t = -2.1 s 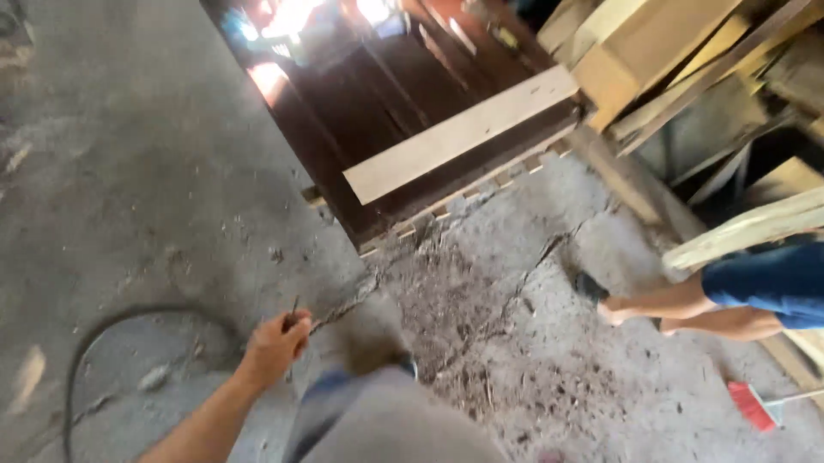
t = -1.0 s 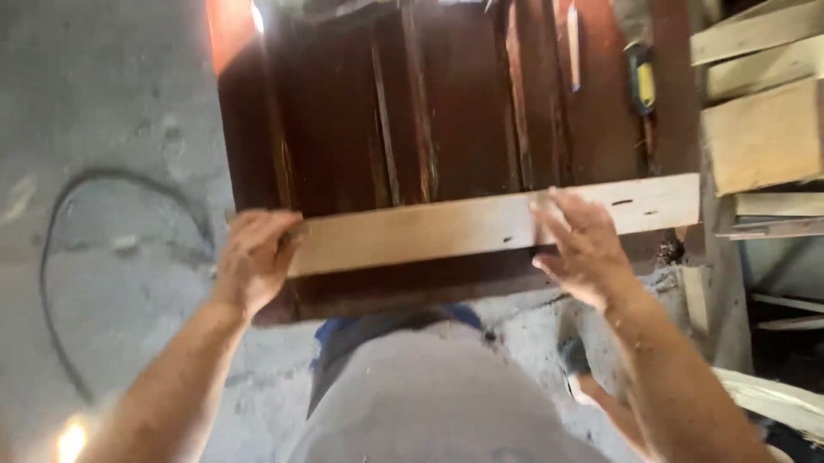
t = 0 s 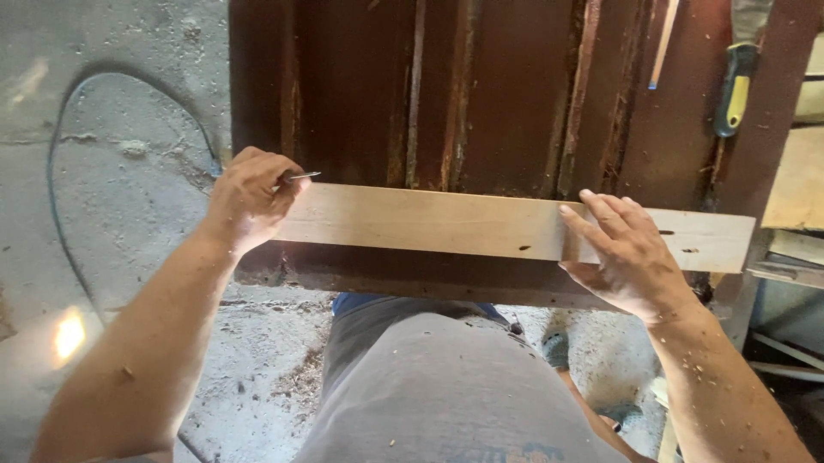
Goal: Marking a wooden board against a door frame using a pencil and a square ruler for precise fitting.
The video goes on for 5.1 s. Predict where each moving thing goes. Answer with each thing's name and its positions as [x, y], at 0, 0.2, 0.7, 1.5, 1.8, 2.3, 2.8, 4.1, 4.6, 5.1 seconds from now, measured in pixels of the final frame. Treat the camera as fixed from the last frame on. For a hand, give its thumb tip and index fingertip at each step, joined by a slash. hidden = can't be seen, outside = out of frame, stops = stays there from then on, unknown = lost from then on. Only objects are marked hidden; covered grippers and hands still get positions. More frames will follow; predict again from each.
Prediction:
light wooden board: [507, 228] [508, 226] [504, 227] [492, 231] [495, 228] [493, 223] [494, 222] [413, 202] [371, 203] [351, 212]
small brown-handled awl: [291, 177] [291, 176] [290, 171] [286, 214] [298, 234] [303, 226] [306, 221] [266, 242] [241, 249] [239, 242]
left hand: [304, 181]/[297, 181] [303, 178]/[297, 185] [303, 176]/[295, 181] [305, 202]/[302, 189] [318, 262]/[313, 195] [312, 240]/[316, 190] [313, 236]/[317, 191] [273, 224]/[271, 199] [245, 240]/[241, 217] [229, 232]/[231, 212]

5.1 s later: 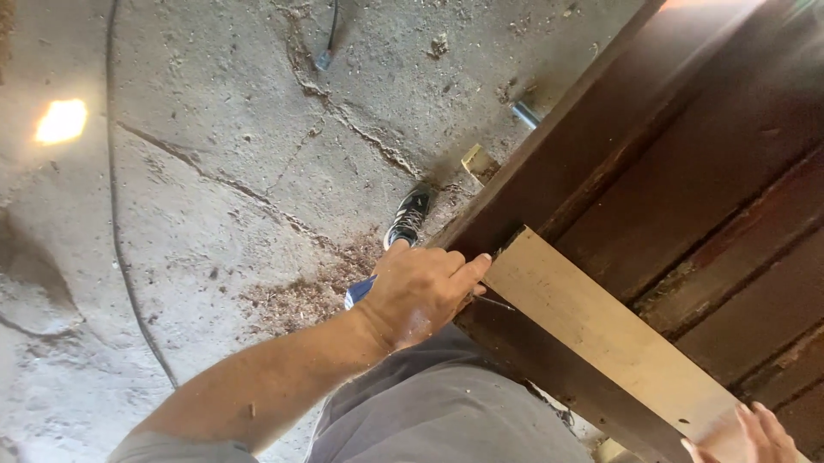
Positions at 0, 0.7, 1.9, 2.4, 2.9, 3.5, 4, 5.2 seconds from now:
light wooden board: [637, 361] [664, 392] [686, 401] [679, 403] [677, 405] [686, 406] [687, 402] [681, 410]
small brown-handled awl: [482, 297] [480, 297] [485, 301] [478, 293] [434, 299] [495, 265] [506, 253] [484, 276]
left hand: [474, 279]/[485, 256] [471, 278]/[480, 264] [479, 279]/[483, 264] [476, 290]/[480, 266] [435, 316]/[440, 300] [486, 295]/[497, 257] [492, 280]/[503, 246] [470, 305]/[482, 273]

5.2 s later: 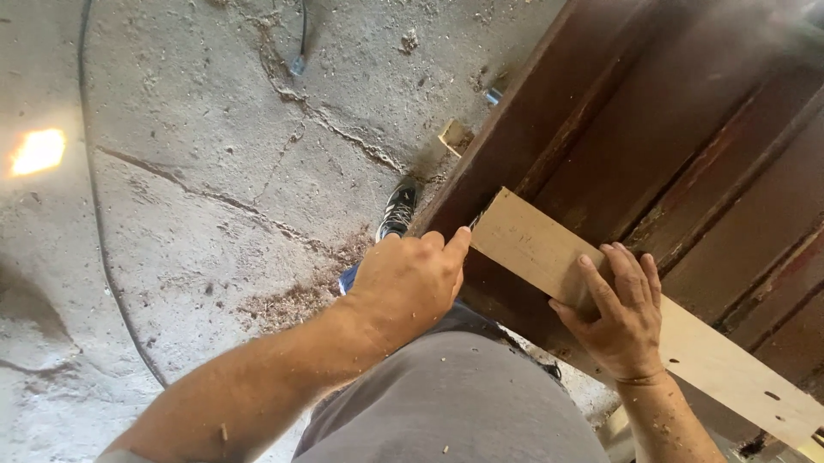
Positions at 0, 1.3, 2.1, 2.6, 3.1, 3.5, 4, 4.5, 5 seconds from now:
small brown-handled awl: [469, 231] [449, 250] [486, 217] [490, 212] [485, 214] [474, 231] [466, 241] [460, 246] [460, 255]
left hand: [458, 260]/[467, 230] [435, 280]/[446, 251] [482, 242]/[482, 236] [490, 238]/[488, 219] [483, 245]/[480, 227] [469, 264]/[465, 246] [463, 274]/[459, 256] [451, 275]/[452, 267] [454, 281]/[461, 264]

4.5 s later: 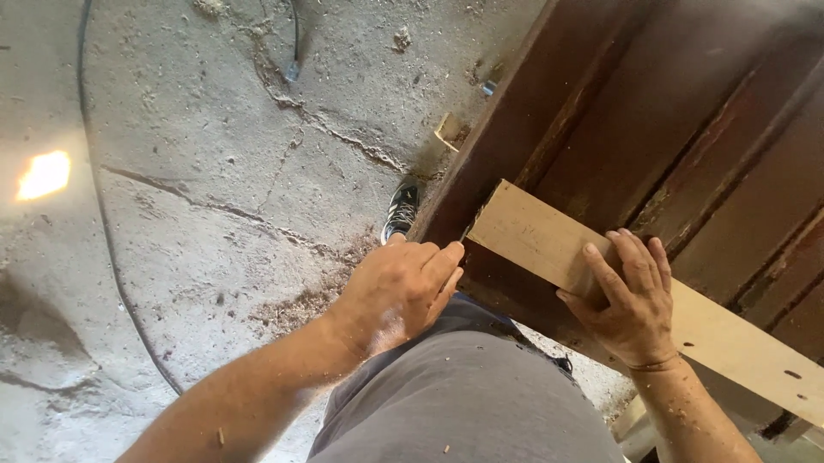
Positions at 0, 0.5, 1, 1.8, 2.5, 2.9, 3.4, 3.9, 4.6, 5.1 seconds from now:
light wooden board: [676, 318] [680, 314] [696, 312] [716, 315] [698, 332] [726, 362] [780, 382] [786, 382] [790, 372] [792, 358]
small brown-handled awl: [461, 240] [461, 249] [526, 282] [598, 284] [565, 364] [614, 421] [624, 422] [725, 402] [792, 369] [763, 333]
left hand: [454, 270]/[455, 262] [458, 276]/[463, 259] [531, 281]/[533, 273] [594, 295]/[611, 273] [559, 372]/[584, 356] [610, 427]/[626, 410] [618, 437]/[633, 415] [700, 425]/[726, 420] [756, 400]/[810, 387] [735, 381]/[773, 354]
right hand: [561, 286]/[588, 248] [564, 287]/[591, 249] [617, 317]/[675, 274] [643, 322]/[691, 282] [628, 333]/[690, 298] [680, 364]/[710, 335] [733, 387]/[755, 369] outside [819, 429]/outside outside

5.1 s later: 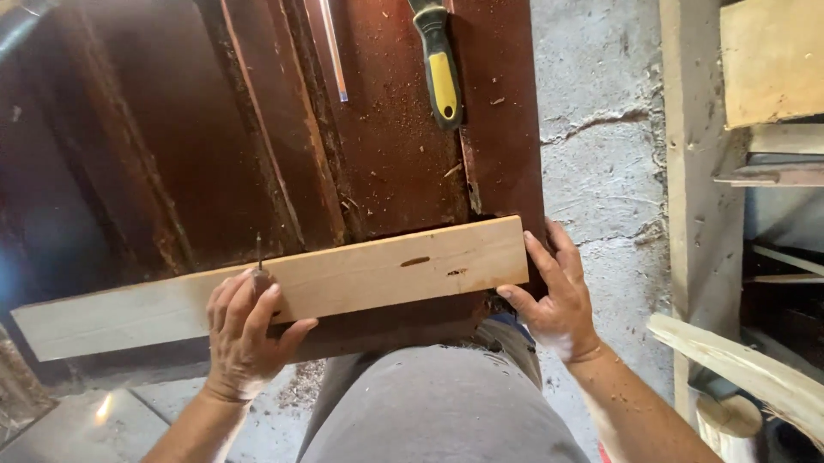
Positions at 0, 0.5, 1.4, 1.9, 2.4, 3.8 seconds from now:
light wooden board: [283, 287] [278, 283] [274, 290] [276, 286] [247, 286] [323, 296]

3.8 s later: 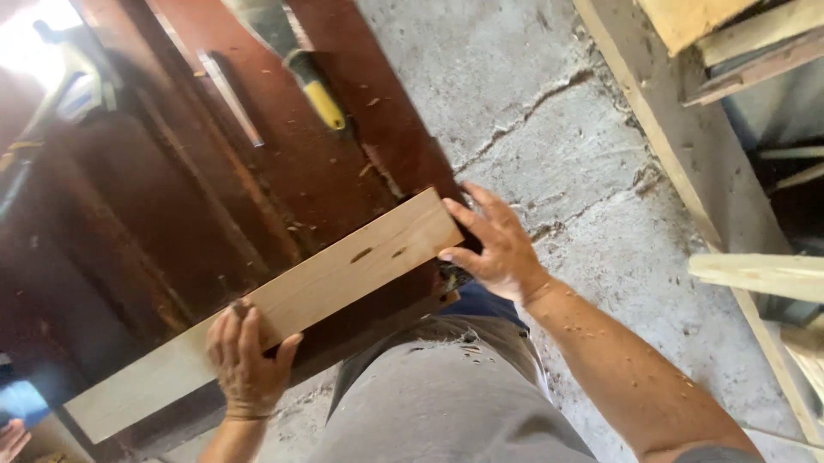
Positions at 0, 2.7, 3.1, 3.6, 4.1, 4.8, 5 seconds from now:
light wooden board: [283, 306] [241, 335] [256, 332] [286, 307] [289, 303] stops
small brown-handled awl: [239, 309] [503, 242] [505, 261] [476, 220] [461, 208] [460, 214] [465, 223]
left hand: [299, 340]/[254, 315] [331, 322]/[261, 289] [315, 336]/[268, 286] [319, 325]/[276, 277] stops
right hand: [445, 257]/[446, 206] [492, 245]/[491, 226] [500, 276]/[497, 245] [480, 234]/[473, 209] [471, 217]/[460, 198] [476, 228]/[470, 225] [481, 239]/[471, 228]

